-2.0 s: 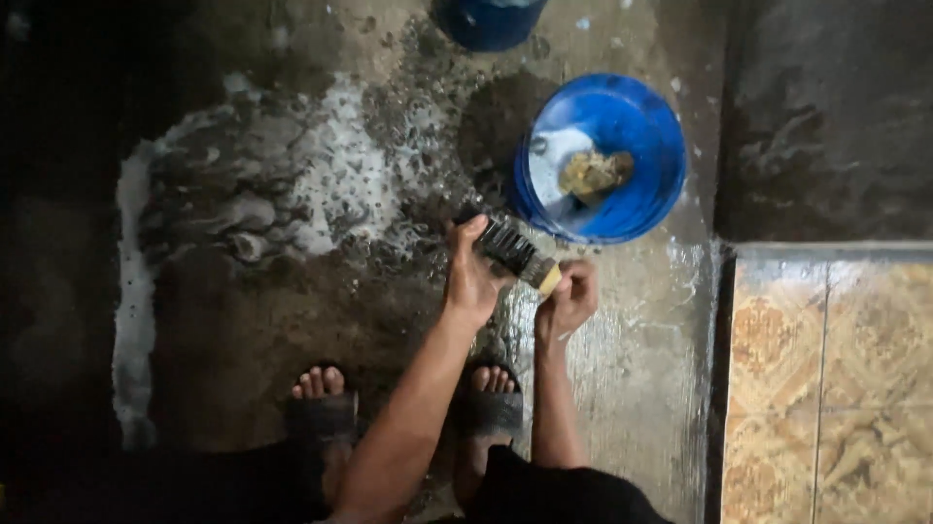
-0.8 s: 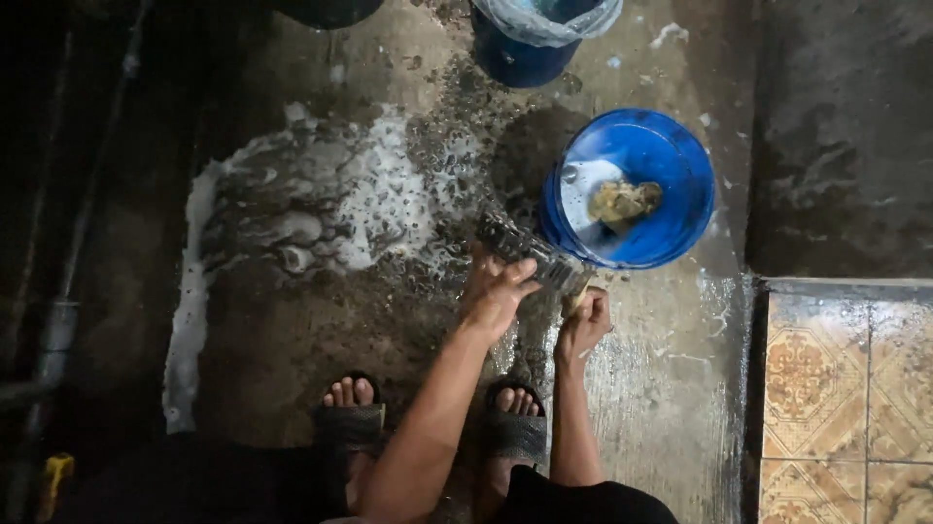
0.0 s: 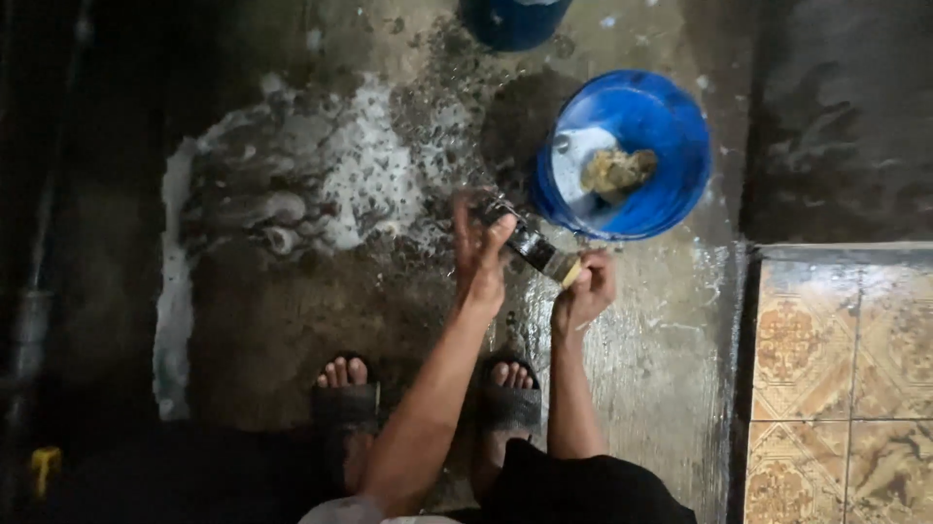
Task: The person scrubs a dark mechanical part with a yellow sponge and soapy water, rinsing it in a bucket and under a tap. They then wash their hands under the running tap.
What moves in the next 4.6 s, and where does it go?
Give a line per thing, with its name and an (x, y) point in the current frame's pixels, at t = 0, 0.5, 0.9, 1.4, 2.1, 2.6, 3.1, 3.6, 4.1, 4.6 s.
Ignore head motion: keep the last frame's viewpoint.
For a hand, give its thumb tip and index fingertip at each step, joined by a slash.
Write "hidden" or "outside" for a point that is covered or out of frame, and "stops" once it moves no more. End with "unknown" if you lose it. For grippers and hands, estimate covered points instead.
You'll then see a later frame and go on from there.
round black slotted cover: (516, 236) (517, 235) (519, 238) (518, 249) (512, 248) (514, 255) (506, 239) (457, 209) (451, 201) (492, 228)
yellow scrub brush: (569, 272) (575, 274) (569, 284) (561, 287) (559, 280) (550, 290) (557, 286) (617, 264) (600, 188) (544, 258)
left hand: (509, 217)/(481, 191) (534, 238)/(483, 196) (493, 215)/(475, 196) (496, 234)/(485, 217) (492, 226)/(488, 222) (484, 223)/(499, 226) (471, 200)/(498, 195) (413, 187)/(444, 170) (383, 171)/(459, 162) (466, 198)/(490, 193)
right hand: (584, 269)/(577, 269) (581, 276)/(572, 276) (581, 281)/(566, 291) (570, 284)/(561, 289) (575, 283)/(572, 280) (573, 280)/(568, 278) (578, 284)/(569, 288) (639, 278)/(641, 286) (604, 217)/(615, 203) (574, 275)/(565, 268)

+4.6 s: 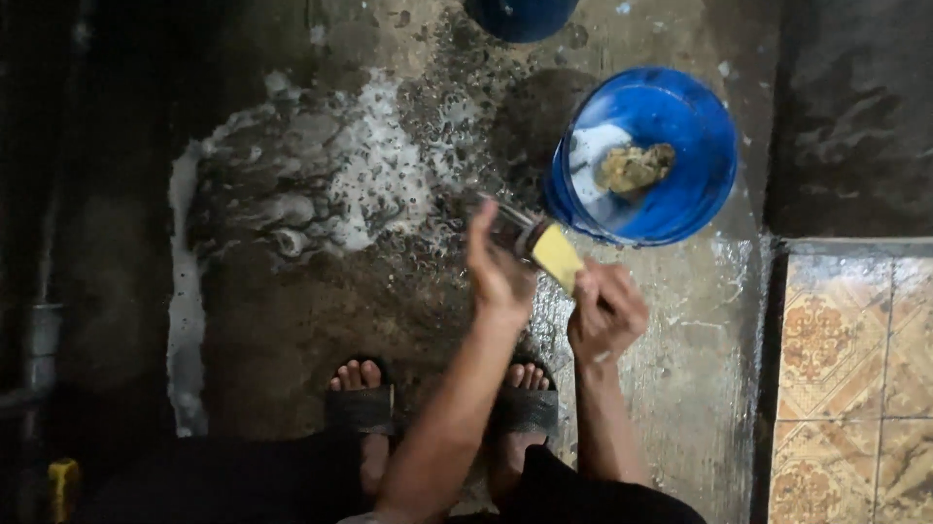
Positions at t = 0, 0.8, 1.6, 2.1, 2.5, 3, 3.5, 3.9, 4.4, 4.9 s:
round black slotted cover: (503, 227) (490, 215) (404, 156) outside outside outside outside (510, 140) (682, 166) (831, 248)
yellow scrub brush: (557, 256) (567, 268) (574, 254) (613, 159) (613, 159) (613, 159) (613, 159) (613, 159) hidden hidden
left hand: (476, 198)/(500, 191) (442, 175)/(468, 184) (424, 131)/(348, 122) outside outside outside outside (442, 82)/(495, 67) (615, 120)/(628, 99) (796, 250)/(834, 167)
right hand: (589, 274)/(580, 267) (584, 288)/(570, 288) (597, 276)/(588, 276) (639, 173)/(673, 128) (645, 206)/(666, 174) (659, 222)/(680, 179) (677, 219)/(695, 193) (634, 160)/(559, 131) (704, 236)/(740, 188) (809, 299)/(883, 272)

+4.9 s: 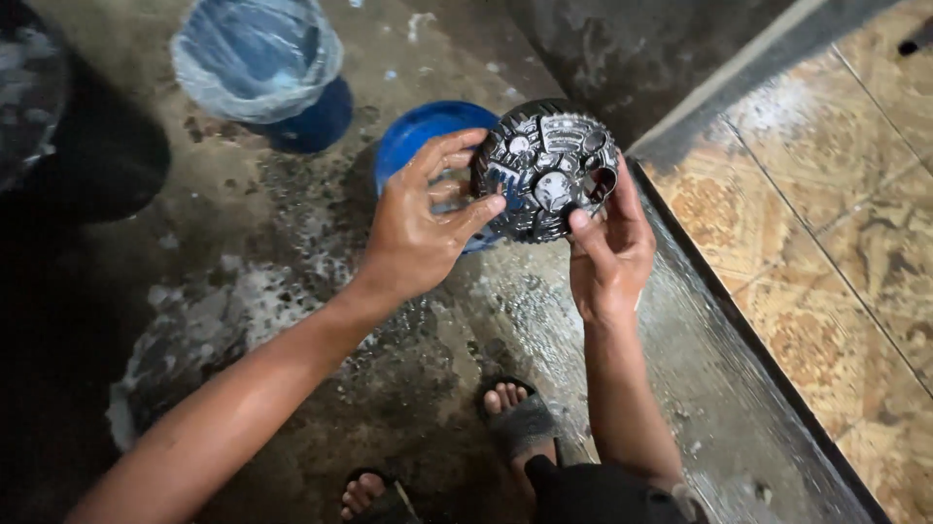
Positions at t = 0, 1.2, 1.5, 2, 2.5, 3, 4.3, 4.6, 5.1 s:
round black slotted cover: (547, 172) (339, 236) (324, 239) (320, 227) (335, 239) (312, 234) (310, 241) (333, 247) (345, 250)
yellow scrub brush: hidden (440, 194) (432, 205) (457, 240) (421, 209) (439, 206) (444, 239) (419, 226) (420, 230)
left hand: (502, 196)/(482, 126) (341, 212)/(327, 207) (309, 213)/(295, 223) (293, 204)/(290, 246) (332, 213)/(333, 239) (287, 212)/(314, 244) (269, 211)/(303, 251) (298, 221)/(314, 256) (317, 223)/(326, 264)
right hand: (578, 212)/(618, 157) (443, 225)/(482, 219) (456, 244)/(472, 242) (486, 291)/(473, 268) (441, 264)/(442, 235) (464, 257)/(449, 248) (459, 279)/(469, 252) (437, 267)/(447, 241) (442, 269)/(450, 244)

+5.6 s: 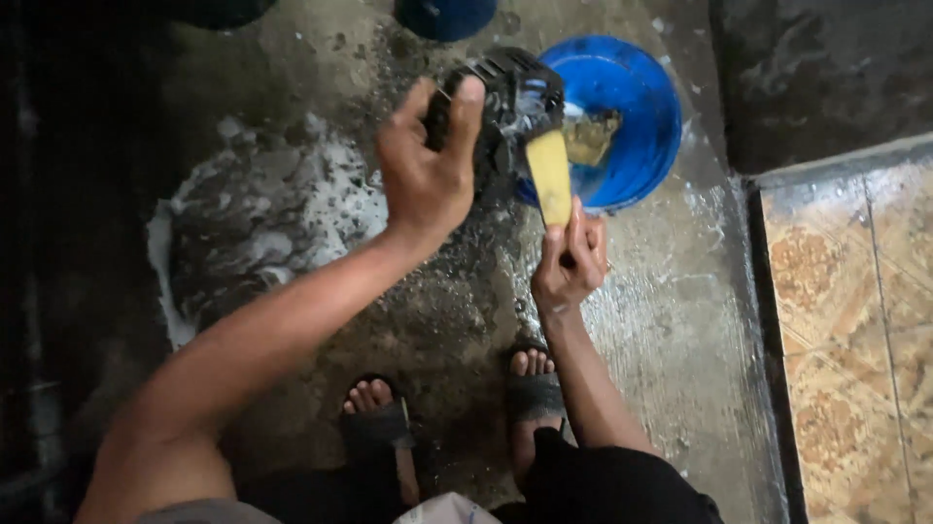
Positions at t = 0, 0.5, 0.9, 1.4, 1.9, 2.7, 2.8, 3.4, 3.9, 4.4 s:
round black slotted cover: (500, 124) (495, 123) (493, 185) (487, 152) (391, 35) outside outside (386, 13) (568, 124) (573, 133)
yellow scrub brush: (548, 176) (555, 182) (545, 183) (557, 201) (605, 130) (558, 167) stops
left hand: (469, 106)/(461, 155) (456, 89)/(459, 149) (485, 134)/(475, 184) (458, 120)/(455, 152) outside/(341, 38) outside outside outside/(316, 5) (515, 80)/(502, 110) (539, 98)/(518, 102)
right hand: (557, 227)/(578, 203) (555, 232)/(577, 209) (551, 229)/(574, 206) (566, 242)/(586, 219) (603, 191)/(625, 168) (574, 156)/(582, 128) (597, 165)/(608, 138) (538, 205)/(558, 150) (556, 218)/(593, 165) (557, 221)/(592, 163)

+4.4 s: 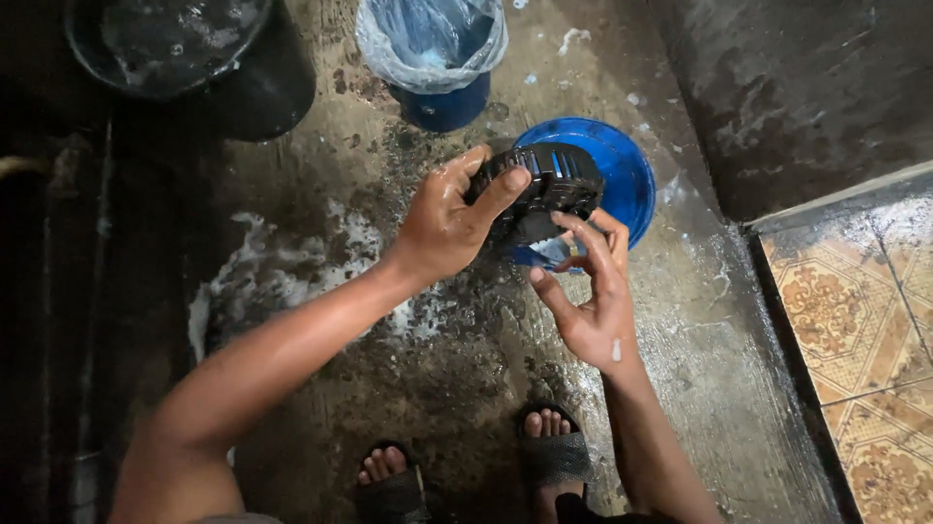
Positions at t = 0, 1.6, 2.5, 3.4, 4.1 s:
round black slotted cover: (536, 194) (630, 234) hidden hidden hidden
left hand: (498, 168)/(490, 172) (578, 207)/(599, 222) (232, 412)/(268, 401) (81, 520)/(77, 512) (258, 484)/(245, 496)
right hand: (534, 271)/(557, 217) (665, 255)/(715, 217) unknown

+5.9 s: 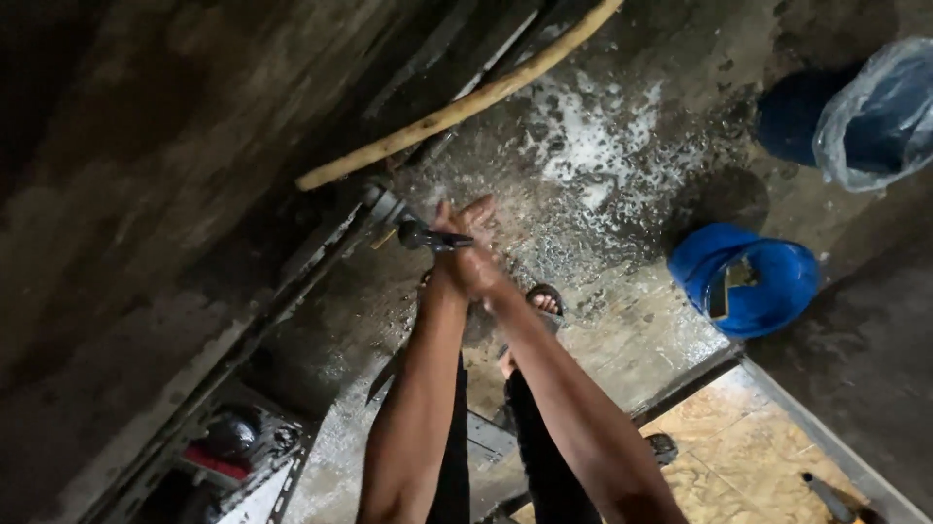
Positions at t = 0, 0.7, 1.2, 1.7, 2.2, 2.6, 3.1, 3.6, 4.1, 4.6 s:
left hand: (457, 205)/(482, 216) (482, 235)/(460, 239) (488, 221)/(478, 237) (458, 188)/(482, 219) (446, 198)/(453, 186) (491, 209)/(517, 214) (496, 208)/(497, 214) (489, 201)/(475, 199) (479, 221)/(508, 230) (467, 230)/(488, 251)
right hand: (480, 187)/(472, 181) (489, 208)/(468, 202) (480, 189)/(462, 185) (472, 211)/(451, 204) (489, 202)/(473, 214) (502, 221)/(486, 200) (466, 232)/(458, 223) (494, 204)/(468, 190) (471, 210)/(492, 206) (508, 198)/(471, 180)

